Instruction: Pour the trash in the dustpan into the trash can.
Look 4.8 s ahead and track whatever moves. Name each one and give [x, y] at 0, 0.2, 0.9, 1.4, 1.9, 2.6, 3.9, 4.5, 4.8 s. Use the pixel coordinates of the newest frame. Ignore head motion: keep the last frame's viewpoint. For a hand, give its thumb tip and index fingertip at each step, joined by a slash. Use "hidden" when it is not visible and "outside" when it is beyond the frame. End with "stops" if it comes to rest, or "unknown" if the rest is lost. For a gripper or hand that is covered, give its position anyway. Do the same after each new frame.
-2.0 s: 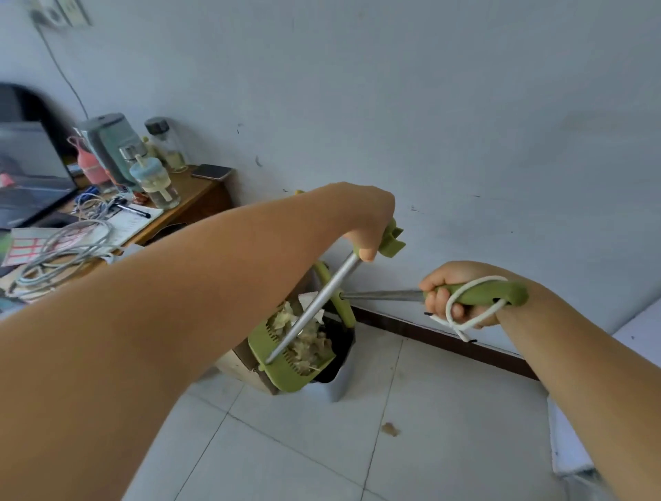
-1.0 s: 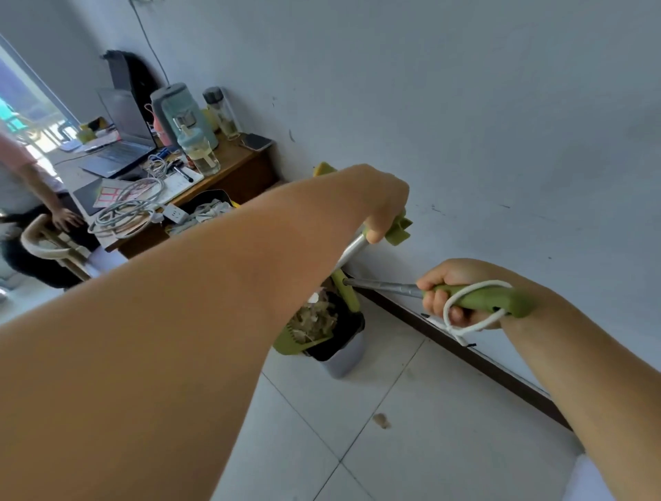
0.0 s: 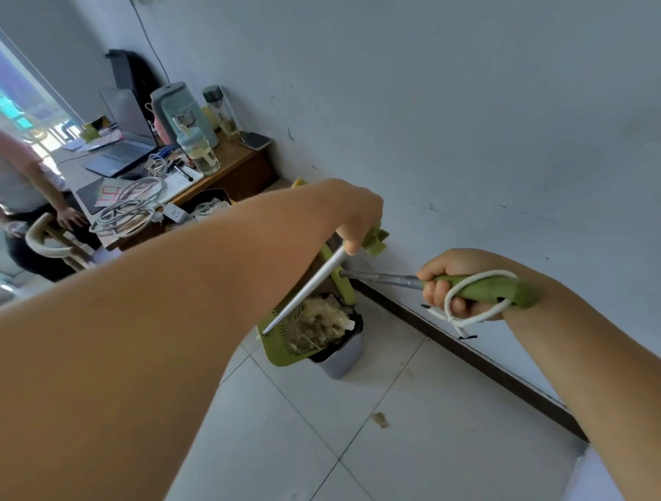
green long-handled dustpan: [294, 303] [290, 300] [301, 305] [298, 306] [295, 329] [288, 311] [285, 317] [287, 321] [270, 335]
green broom with cord loop: [398, 280] [390, 282] [390, 287] [397, 291] [409, 293] [400, 294] [390, 286] [384, 308] [384, 315]
pile of swept trash: [318, 323] [319, 323] [317, 332] [322, 324] [318, 337] [312, 333] hidden hidden hidden
left hand: [354, 249]/[356, 235] [355, 243]/[356, 228] [360, 268]/[369, 248] [372, 268]/[380, 253] [372, 250]/[371, 232] [362, 214]/[352, 192] [341, 218]/[333, 199] [329, 214]/[317, 197] [307, 222]/[290, 209]
right hand: [418, 281]/[432, 286] [408, 282]/[420, 288] [397, 284]/[412, 287] [413, 291]/[426, 299] [426, 290]/[444, 303] [420, 293]/[435, 303] [411, 285]/[425, 291] [410, 311]/[423, 322] [410, 316]/[427, 330]

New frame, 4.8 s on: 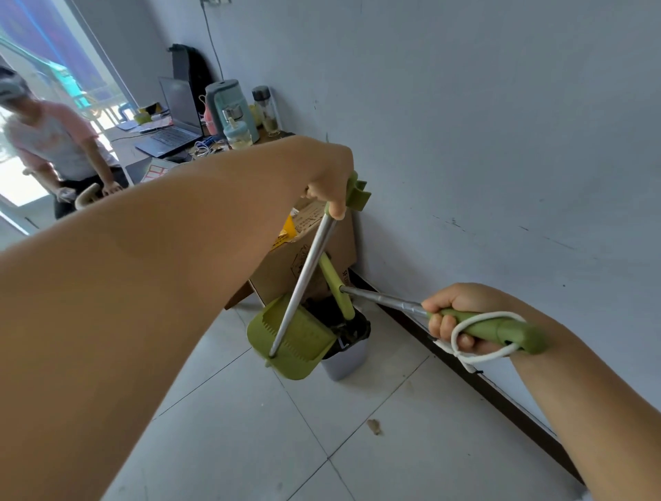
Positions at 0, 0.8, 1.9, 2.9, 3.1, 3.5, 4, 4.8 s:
green long-handled dustpan: [292, 308] [241, 402] [274, 348] [279, 363] [269, 387] [257, 444] [296, 443] [288, 497]
green broom with cord loop: [398, 305] [370, 327] [371, 294] [377, 341] [378, 350] [391, 404] [407, 379] [361, 500]
white paper scrap: hidden hidden hidden hidden [340, 342] [332, 396] [349, 382] [293, 493]
small brown scrap: [375, 427] [375, 427] [375, 427] [375, 427] [375, 427] [375, 427] [375, 427] [345, 476]
left hand: [339, 213]/[326, 198] [267, 279]/[256, 262] [280, 300]/[273, 293] [281, 322]/[275, 315] [275, 342]/[267, 332] [272, 393]/[268, 381] [301, 402]/[297, 391] [301, 443]/[292, 430]
right hand: [422, 310]/[436, 322] [395, 326]/[398, 335] [384, 293]/[385, 290] unknown

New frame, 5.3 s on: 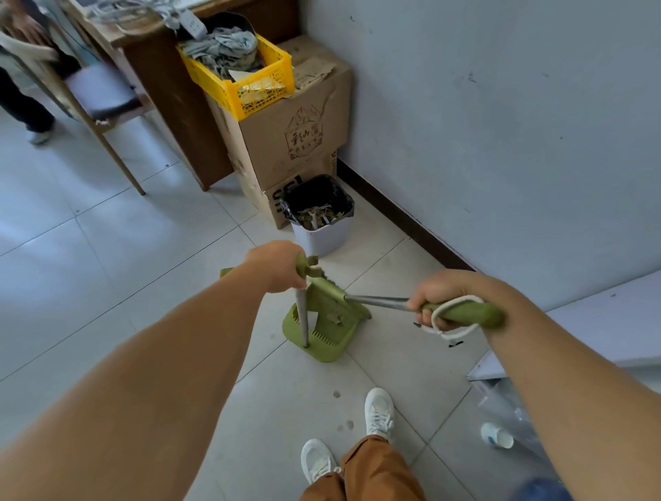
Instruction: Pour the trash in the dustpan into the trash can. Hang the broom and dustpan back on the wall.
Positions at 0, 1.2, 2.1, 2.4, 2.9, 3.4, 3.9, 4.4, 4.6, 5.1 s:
green long-handled dustpan: [303, 315] [263, 167] [340, 134] [339, 125] [283, 126] [350, 96] [467, 78] [507, 32] [515, 7] outside
green broom with cord loop: [390, 303] [418, 240] [440, 212] [441, 209] [458, 155] outside outside outside outside outside
white paper scrap: [311, 320] [267, 184] [337, 193] [344, 199] [341, 193] [339, 187] [337, 183] [337, 183] hidden hidden
left hand: [307, 280]/[299, 274] [333, 91]/[326, 84] [333, 203]/[338, 185] [330, 180]/[331, 172] [311, 34]/[316, 35] outside outside outside outside outside
right hand: [412, 309]/[419, 317] [428, 227]/[441, 224] [445, 201]/[453, 197] [445, 196]/[454, 195] [472, 125]/[480, 111] outside unknown

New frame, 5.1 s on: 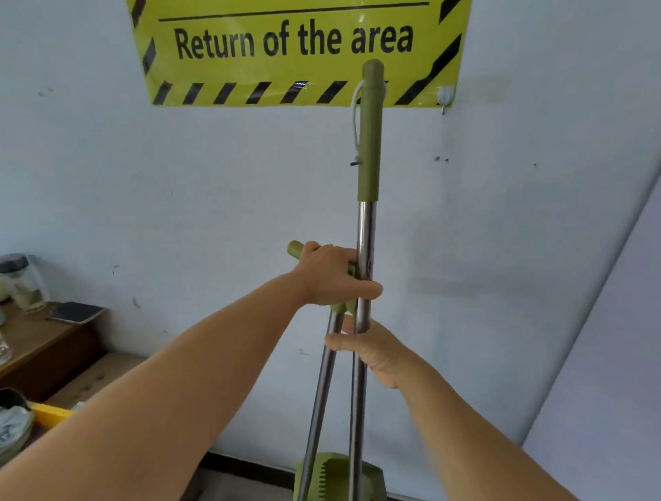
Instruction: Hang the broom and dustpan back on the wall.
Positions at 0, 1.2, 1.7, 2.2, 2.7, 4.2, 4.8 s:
green long-handled dustpan: [319, 408] [328, 388] [326, 374] [338, 329] [332, 322] [381, 251] [393, 273]
green broom with cord loop: [362, 325] [355, 317] [354, 308] [353, 295] [350, 295] [430, 229] [426, 250]
left hand: [382, 285]/[352, 283] [382, 206]/[376, 213] [374, 230]/[371, 233] [338, 103]/[351, 109] [360, 51]/[364, 78] [435, 103]/[431, 107] [434, 125]/[427, 131]
right hand: [319, 342]/[327, 315] [338, 267]/[358, 239] [357, 176]/[356, 177] [347, 200]/[354, 203] [349, 210]/[355, 209] [462, 98]/[458, 103] [449, 125]/[448, 133]

